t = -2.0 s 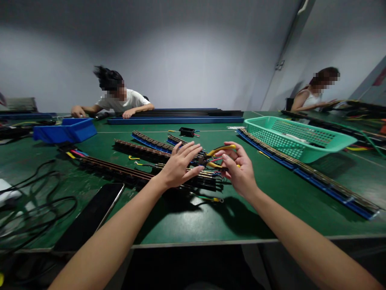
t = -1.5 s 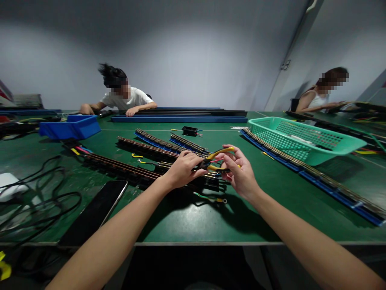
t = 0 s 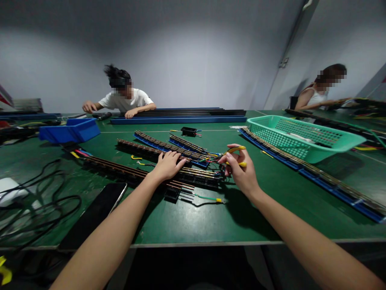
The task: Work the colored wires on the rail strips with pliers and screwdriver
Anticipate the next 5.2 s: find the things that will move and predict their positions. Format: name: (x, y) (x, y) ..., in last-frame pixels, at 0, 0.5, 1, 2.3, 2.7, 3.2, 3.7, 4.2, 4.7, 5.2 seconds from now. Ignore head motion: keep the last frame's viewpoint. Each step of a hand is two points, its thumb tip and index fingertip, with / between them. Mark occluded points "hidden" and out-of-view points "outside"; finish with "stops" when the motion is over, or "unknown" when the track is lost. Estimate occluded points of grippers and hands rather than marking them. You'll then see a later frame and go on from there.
yellow-handled pliers: (233, 155) (211, 180) (222, 166) (236, 162) (223, 186) (227, 175) (238, 160) (241, 161) (229, 173) (232, 171)
right hand: (226, 154)/(227, 149) (216, 183)/(200, 174) (216, 169)/(212, 158) (235, 171)/(223, 156) (235, 200)/(206, 188) (227, 189)/(214, 172) (230, 166)/(230, 155) (249, 156)/(246, 141) (231, 163)/(224, 152) (238, 159)/(231, 149)

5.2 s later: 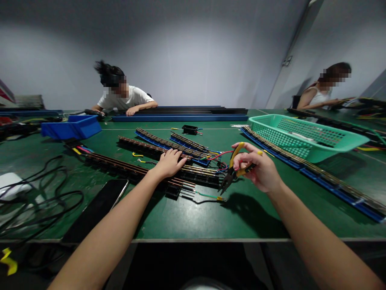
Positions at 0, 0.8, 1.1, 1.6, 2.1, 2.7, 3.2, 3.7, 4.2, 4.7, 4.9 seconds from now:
yellow-handled pliers: (233, 169) (227, 176) (227, 178) (227, 178) (227, 178) (226, 178) stops
right hand: (240, 157)/(232, 147) (228, 162)/(222, 155) (227, 162)/(222, 157) (227, 162)/(221, 157) stops

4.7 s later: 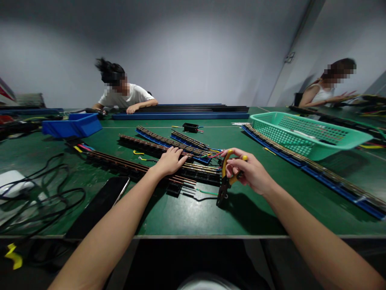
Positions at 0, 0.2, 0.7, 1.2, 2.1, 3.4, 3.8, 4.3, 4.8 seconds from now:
yellow-handled pliers: (226, 177) (225, 177) (224, 173) (225, 169) (220, 173) (241, 158) (219, 188) (240, 160) (247, 158)
right hand: (226, 160)/(220, 157) (226, 159)/(220, 156) (233, 165)/(223, 151) (234, 162)/(226, 147) (222, 156)/(224, 157) (242, 165)/(235, 148) (218, 201)/(200, 190) (240, 164)/(234, 153) (253, 158)/(250, 145)

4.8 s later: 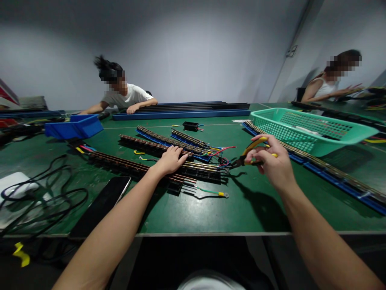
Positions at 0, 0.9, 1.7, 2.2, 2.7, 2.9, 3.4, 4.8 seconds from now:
yellow-handled pliers: (247, 155) (212, 148) (199, 167) (207, 160) (223, 147) (236, 142) (217, 164) (227, 144)
right hand: (253, 155)/(250, 142) (209, 151)/(208, 136) (205, 180)/(188, 174) (210, 167)/(199, 154) (224, 152)/(227, 137) (236, 148)/(241, 131) (222, 168)/(208, 159) (222, 145)/(225, 132)

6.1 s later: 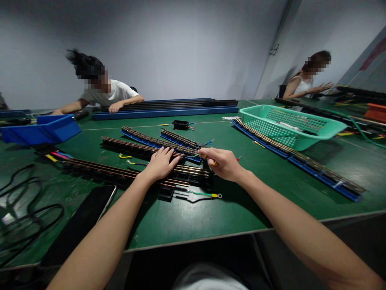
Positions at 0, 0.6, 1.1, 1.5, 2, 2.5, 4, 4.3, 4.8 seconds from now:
yellow-handled pliers: (206, 158) (229, 139) (215, 159) (207, 170) (205, 175) (204, 177) (217, 193) (223, 175) (239, 156)
right hand: (212, 160)/(198, 153) (230, 142)/(235, 129) (225, 147)/(219, 140) (212, 158)/(207, 150) (205, 147)/(208, 156) (205, 154)/(207, 156) (223, 209)/(199, 209) (218, 184)/(208, 172) (239, 158)/(240, 138)

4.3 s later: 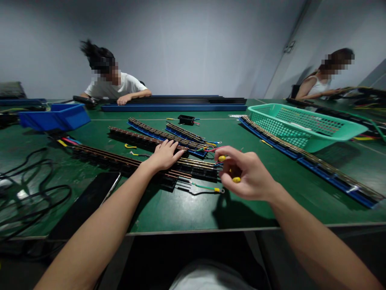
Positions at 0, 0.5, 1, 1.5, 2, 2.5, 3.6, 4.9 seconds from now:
yellow-handled pliers: (227, 167) (247, 147) (211, 146) (210, 153) (212, 151) (207, 156) (198, 166) (232, 142)
left hand: (183, 151)/(178, 143) (183, 151)/(178, 143) (183, 151)/(178, 143) (183, 151)/(178, 143) (179, 149)/(179, 146) (176, 147)/(180, 144) (169, 148)/(175, 154) (180, 148)/(179, 149)
right hand: (222, 176)/(213, 163) (247, 149)/(249, 128) (209, 150)/(212, 135) (210, 155)/(210, 143) (210, 154)/(210, 140) (207, 161)/(201, 149) (200, 173)/(186, 171) (231, 144)/(235, 128)

